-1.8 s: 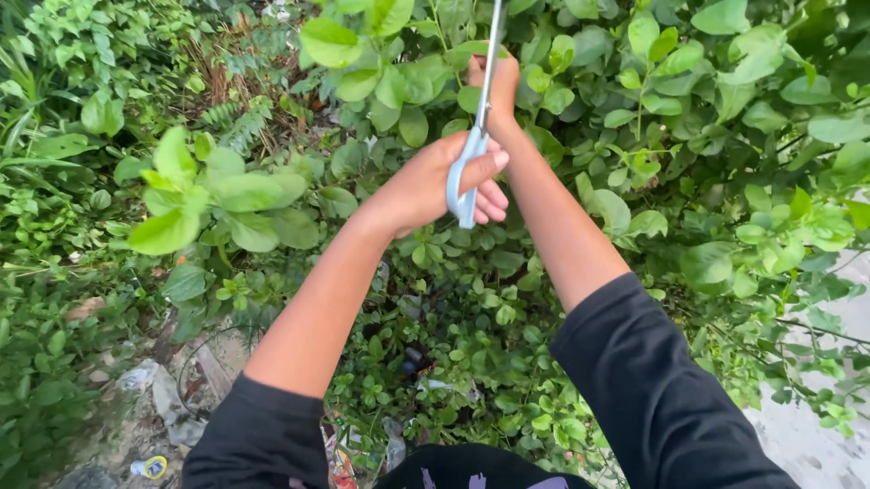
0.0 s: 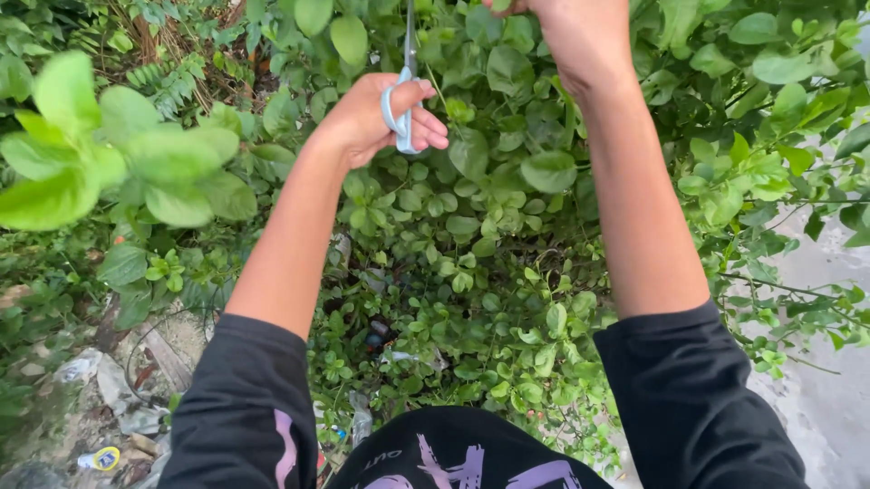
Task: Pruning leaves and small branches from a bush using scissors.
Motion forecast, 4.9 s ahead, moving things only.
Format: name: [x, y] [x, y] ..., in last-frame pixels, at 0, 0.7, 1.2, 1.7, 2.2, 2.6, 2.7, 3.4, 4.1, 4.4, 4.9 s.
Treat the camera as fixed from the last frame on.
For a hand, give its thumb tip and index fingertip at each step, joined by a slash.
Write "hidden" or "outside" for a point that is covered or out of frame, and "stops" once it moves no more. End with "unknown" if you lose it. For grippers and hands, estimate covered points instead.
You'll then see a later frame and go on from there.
light blue-handled scissors: [406, 77] [347, 110] [356, 125] [400, 126] [449, 136] [458, 140] [469, 137] [454, 129] [358, 94] [352, 89] [353, 60]
leafy shoot with broad leaves: hidden [420, 18] [438, 27] [551, 5] [574, 15] [573, 21] [569, 23] [562, 13] hidden hidden hidden
left hand: [429, 82]/[433, 93] [378, 151]/[374, 121] [383, 170]/[377, 140] [398, 167]/[385, 151] [430, 174]/[422, 171] [448, 176]/[435, 173] [457, 170]/[447, 161] [455, 167]/[443, 166] [375, 143]/[351, 130] [385, 136]/[360, 120] [386, 126]/[364, 93]

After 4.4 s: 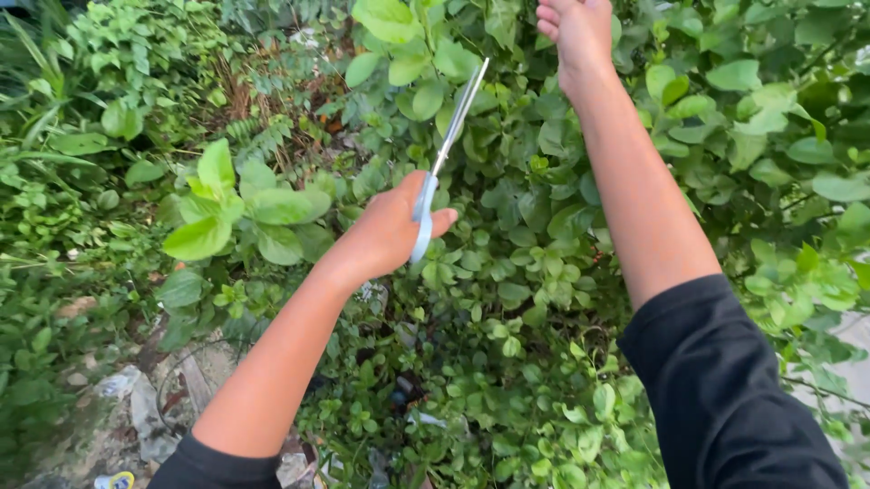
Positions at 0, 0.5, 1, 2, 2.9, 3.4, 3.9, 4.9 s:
light blue-handled scissors: [434, 173] [445, 153] [496, 141] [616, 253] [565, 193] [563, 191] [564, 197] [587, 199]
thin green stem with small leaves: hidden hidden outside [725, 105] [658, 132] [658, 144] [683, 145] [707, 157]
left hand: [455, 215]/[433, 197] [465, 211]/[445, 178] [515, 198]/[501, 172] [640, 308]/[607, 282] [596, 207]/[573, 220] [581, 208]/[569, 222] [576, 224]/[561, 230] [596, 221]/[581, 235]
right hand: outside outside outside/[665, 4] [701, 119]/[705, 111] [621, 161]/[632, 145] [633, 185]/[642, 162] [688, 148]/[671, 163] [713, 162]/[695, 178]

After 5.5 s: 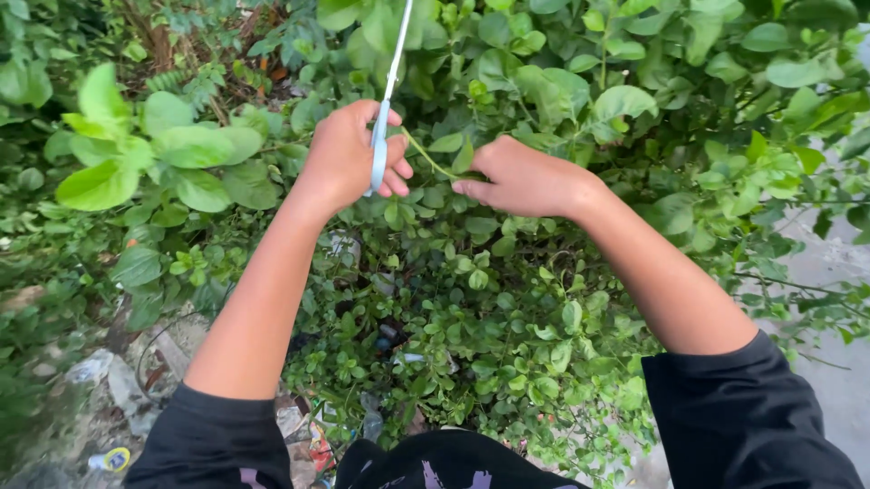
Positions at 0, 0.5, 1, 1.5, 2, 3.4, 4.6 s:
light blue-handled scissors: [386, 102] [343, 147] [340, 162] [339, 218] [290, 291] [206, 249] [205, 276]
thin green stem with small leaves: [446, 168] [393, 285] hidden hidden hidden hidden hidden
sprig of large bright green leaves: [106, 143] [106, 143] [106, 143] [106, 143] [106, 143] [113, 162] [346, 249]
left hand: [403, 138]/[400, 125] [370, 184]/[356, 169] [374, 192]/[346, 186] [363, 246]/[352, 230] [312, 319]/[288, 301] [217, 307]/[163, 263] [238, 304]/[207, 298]
right hand: [454, 188]/[479, 192] [409, 289]/[420, 287] [432, 247]/[421, 218] [399, 193]/[393, 177] [313, 170]/[303, 146] [181, 163]/[179, 147] [368, 191]/[349, 178]

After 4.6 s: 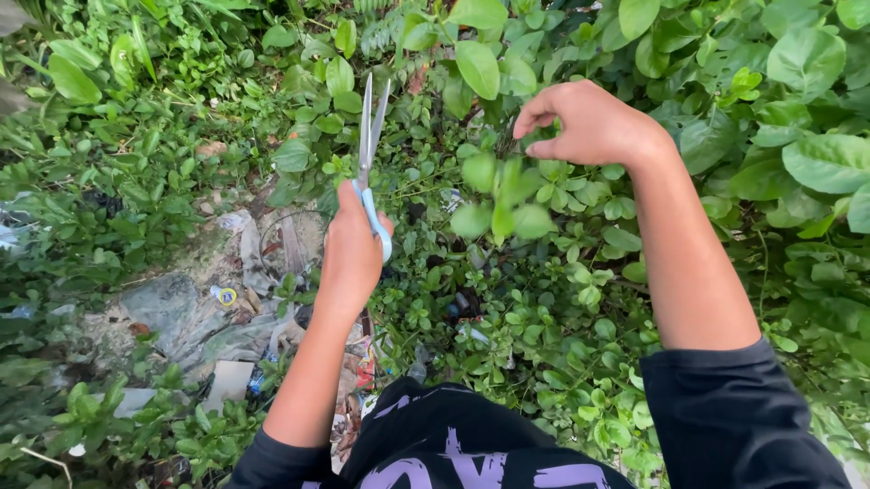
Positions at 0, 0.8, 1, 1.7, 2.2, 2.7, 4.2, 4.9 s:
light blue-handled scissors: [364, 178] [417, 200] [420, 203] [444, 176] [457, 177] [476, 134] [427, 187] [489, 164]
small sprig with oval leaves: [469, 41] [469, 41] [423, 79] [475, 62] [524, 61] [512, 70] hidden hidden
left hand: [380, 213]/[358, 197] [418, 237]/[401, 220] [422, 243]/[405, 225] [446, 220]/[427, 200] [463, 218]/[442, 194] [479, 177]/[459, 159] [434, 224]/[414, 205] [474, 197]/[470, 180]
right hand: [534, 152]/[520, 133] [463, 92]/[454, 52] [453, 91]/[441, 67] [471, 38]/[480, 34] [484, 30]/[505, 36] [472, 47]/[490, 52] [565, 74]/[584, 36] [566, 52]/[565, 47]

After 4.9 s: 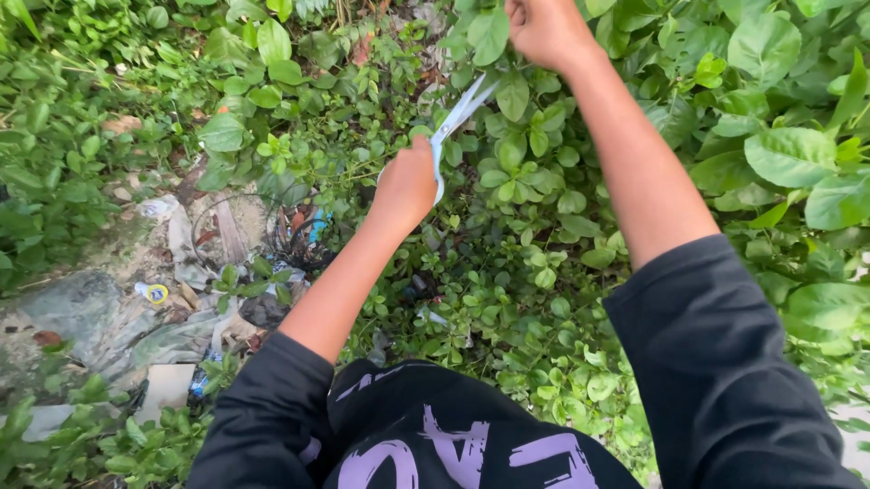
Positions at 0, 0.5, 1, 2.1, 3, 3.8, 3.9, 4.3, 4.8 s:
light blue-handled scissors: [439, 136] [476, 120] [477, 118] [292, 251] [227, 288] [248, 265] [251, 265] [266, 258] [271, 258]
small sprig with oval leaves: [489, 24] [521, 32] [503, 46] hidden hidden hidden hidden hidden hidden
slender branch with small light green leaves: [306, 160] [306, 160] [306, 160] [306, 160] [306, 160] [306, 160] [306, 160] [341, 190] [327, 186]
left hand: [424, 169]/[420, 152] [457, 150]/[456, 136] [458, 140]/[458, 132] [312, 280]/[296, 274] [239, 311]/[235, 302] [243, 284]/[247, 270] [248, 285]/[251, 271] [260, 278]/[262, 266] [265, 276]/[270, 262]
right hand: [513, 26]/[512, 21] [524, 31]/[539, 29] [503, 47]/[519, 44] [421, 209]/[420, 205] [377, 288]/[375, 282] [374, 212]/[401, 215] [373, 209]/[394, 211] [370, 234]/[386, 230] [364, 217]/[365, 216]

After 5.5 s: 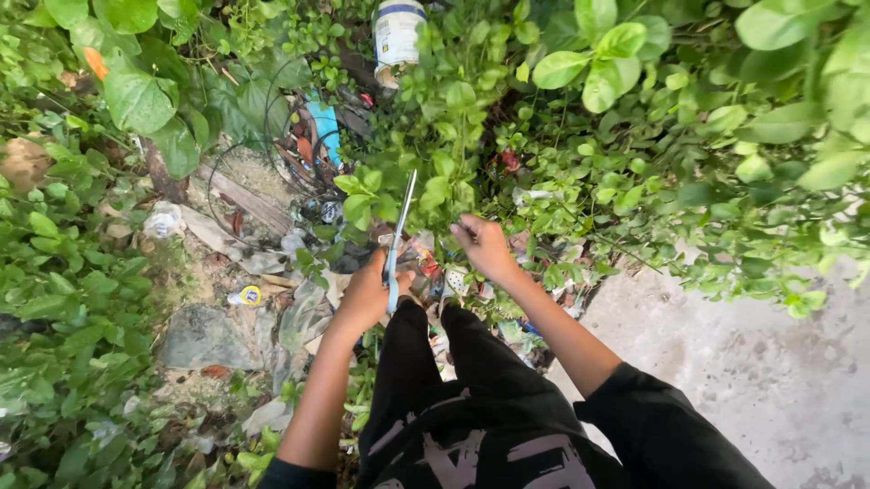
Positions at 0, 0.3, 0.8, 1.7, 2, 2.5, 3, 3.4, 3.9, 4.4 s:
light blue-handled scissors: [394, 247] [396, 260] [427, 282] [445, 272] [442, 274] [440, 251] [436, 289] [454, 263] [412, 273] [366, 266]
slender branch with small light green leaves: [421, 190] [445, 216] [481, 218] [504, 195] [511, 188] [269, 176] stops
left hand: [413, 276]/[396, 258] [414, 291]/[403, 275] [437, 305]/[429, 297] [456, 292]/[449, 284] [451, 293]/[448, 284] [451, 268]/[449, 270] [457, 278]/[458, 284] [471, 262]/[470, 266] [427, 269]/[428, 272] [384, 284]/[387, 274]
right hand: [453, 229]/[464, 237] [479, 228]/[478, 227] [491, 238]/[494, 209] [501, 228]/[493, 228] [507, 222]/[500, 225] [521, 213]/[515, 219] [543, 212]/[536, 215] [558, 236]/[551, 240] [584, 201]/[581, 192] [472, 180]/[472, 165]

